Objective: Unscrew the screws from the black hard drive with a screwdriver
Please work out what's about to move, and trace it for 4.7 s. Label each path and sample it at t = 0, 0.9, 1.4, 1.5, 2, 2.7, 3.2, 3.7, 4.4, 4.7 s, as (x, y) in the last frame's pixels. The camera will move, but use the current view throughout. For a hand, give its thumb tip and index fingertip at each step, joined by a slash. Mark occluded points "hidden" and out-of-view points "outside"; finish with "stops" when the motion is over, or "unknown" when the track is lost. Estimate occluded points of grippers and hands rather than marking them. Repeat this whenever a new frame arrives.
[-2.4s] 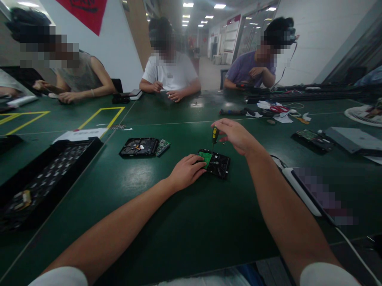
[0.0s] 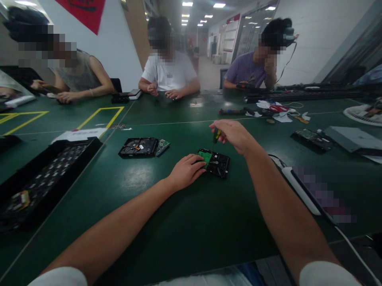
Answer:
left hand: (205, 171)/(208, 165) (205, 170)/(207, 163) (205, 168)/(200, 155) (205, 168)/(200, 156) (199, 161)/(196, 158) (196, 160)/(194, 162) (196, 160)/(194, 162) (196, 160)/(194, 162) (195, 160)/(196, 155) (196, 160)/(197, 156)

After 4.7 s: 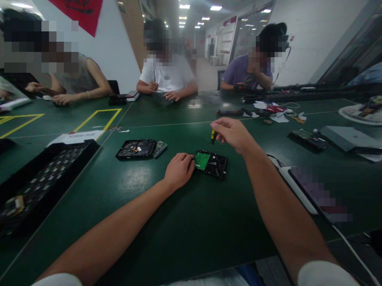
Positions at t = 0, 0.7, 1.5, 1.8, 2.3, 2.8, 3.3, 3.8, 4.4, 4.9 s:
left hand: (194, 161)/(195, 156) (189, 161)/(194, 158) (191, 161)/(196, 157) (191, 162)/(196, 158) (190, 161)/(195, 158) (189, 162)/(195, 158) (189, 161)/(194, 158) (189, 161)/(194, 158) (189, 161)/(195, 158) (194, 166)/(202, 163)

